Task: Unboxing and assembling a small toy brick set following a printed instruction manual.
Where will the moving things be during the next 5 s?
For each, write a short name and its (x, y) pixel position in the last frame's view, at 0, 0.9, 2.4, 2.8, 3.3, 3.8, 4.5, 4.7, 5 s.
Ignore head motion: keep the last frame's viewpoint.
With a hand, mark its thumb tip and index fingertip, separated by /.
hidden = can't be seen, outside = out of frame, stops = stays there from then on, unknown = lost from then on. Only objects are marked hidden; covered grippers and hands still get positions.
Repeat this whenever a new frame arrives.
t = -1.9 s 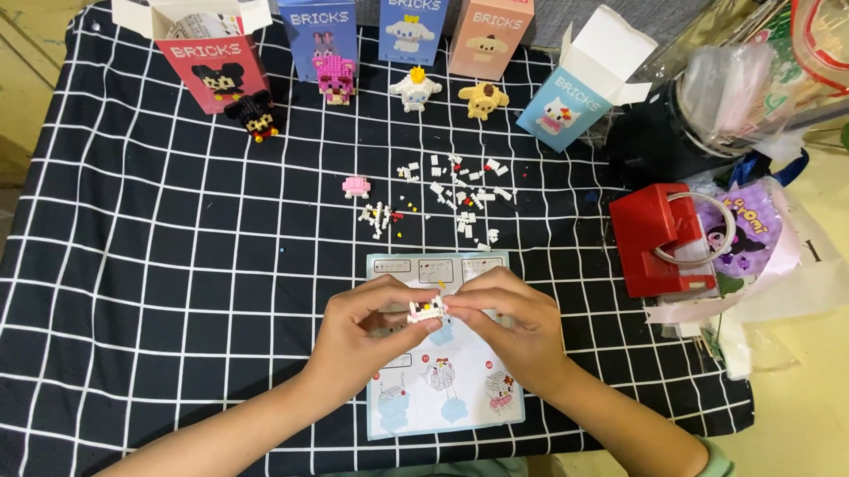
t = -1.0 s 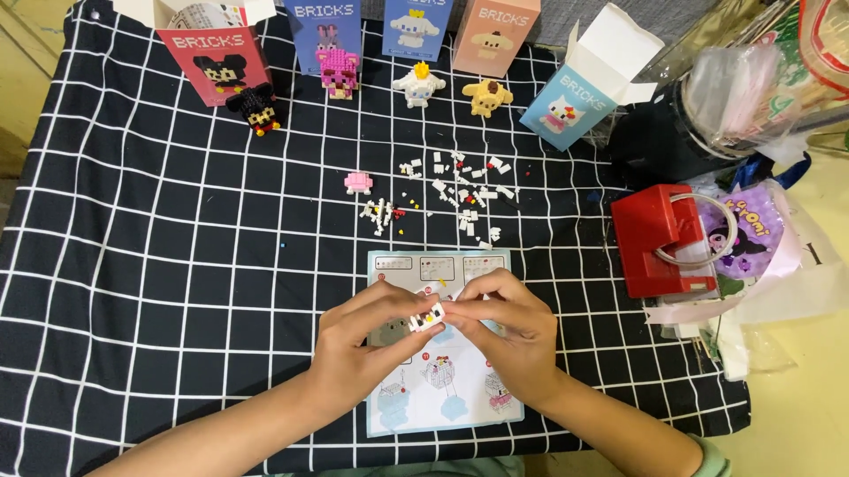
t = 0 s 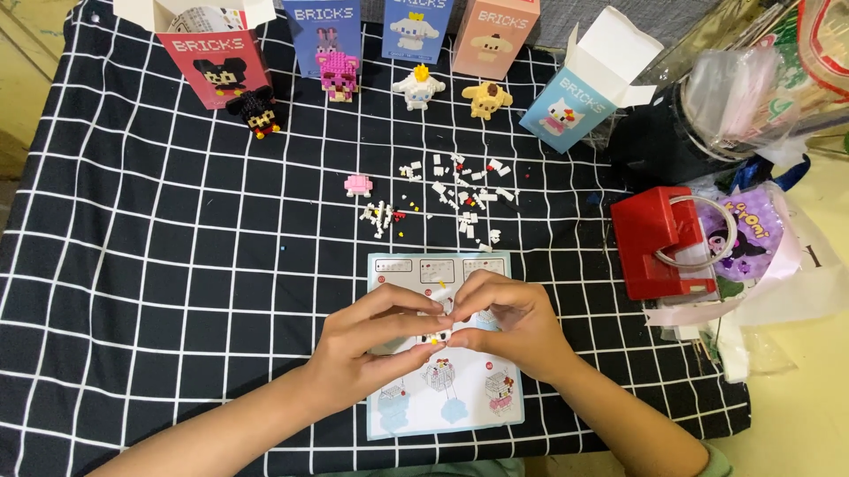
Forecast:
partly built white brick cat head: (434, 337) (380, 241) (374, 226) (344, 212) (330, 205) (323, 202) stops
left hand: (439, 348)/(446, 324) (386, 260)/(383, 227) (354, 236)/(368, 211) (331, 226)/(339, 195) (314, 217)/(323, 187) (306, 213)/(316, 184) stops
right hand: (450, 344)/(454, 321) (503, 235)/(496, 229) (472, 165)/(457, 165) (443, 187)/(425, 186) (457, 195)/(450, 196) (430, 212)/(407, 208) (422, 211)/(405, 211) (442, 198)/(430, 202) (475, 181)/(465, 180)

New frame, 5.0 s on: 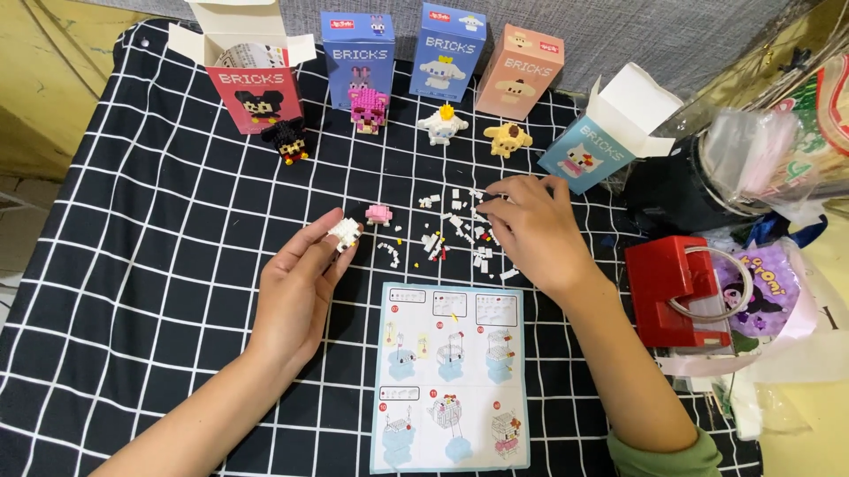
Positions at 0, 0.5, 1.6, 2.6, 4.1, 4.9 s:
partly built white brick cat head: (345, 235) (347, 237) (389, 260) (402, 278) (399, 282) (393, 280)
left hand: (333, 246)/(339, 216) (342, 245)/(343, 217) (384, 271)/(379, 263) (403, 292)/(404, 262) (408, 296)/(404, 267) (398, 289)/(400, 264)
right hand: (495, 219)/(485, 217) (499, 225)/(494, 224) (418, 280)/(411, 276) (415, 296)/(428, 254) (414, 299)/(419, 261) (406, 291)/(417, 265)

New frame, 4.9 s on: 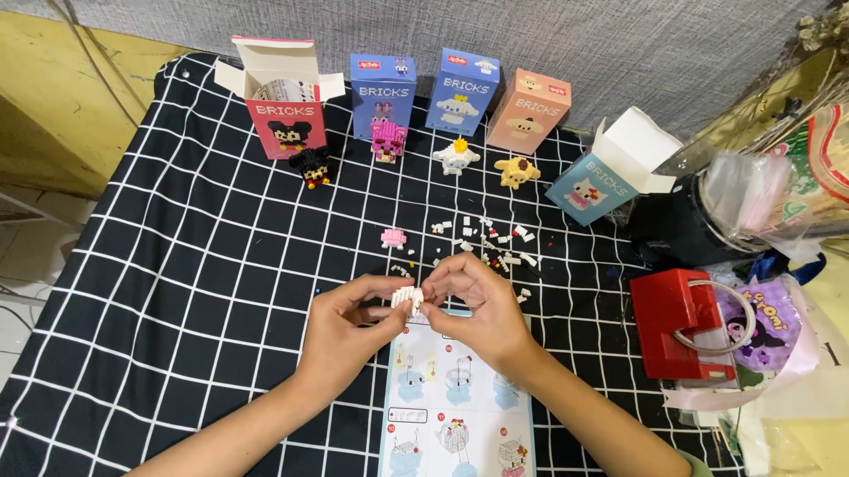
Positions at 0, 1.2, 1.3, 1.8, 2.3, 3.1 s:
partly built white brick cat head: (407, 299) (405, 298) (406, 298) (403, 293) (410, 287) (439, 308)
left hand: (412, 308)/(415, 285) (413, 309)/(415, 283) (413, 310)/(414, 284) (410, 303)/(411, 275) (415, 311)/(415, 265) (438, 338)/(437, 292)
right hand: (419, 310)/(431, 286) (421, 307)/(422, 283) (419, 307)/(422, 283) (418, 302)/(424, 280) (426, 299)/(421, 270) (458, 314)/(446, 303)

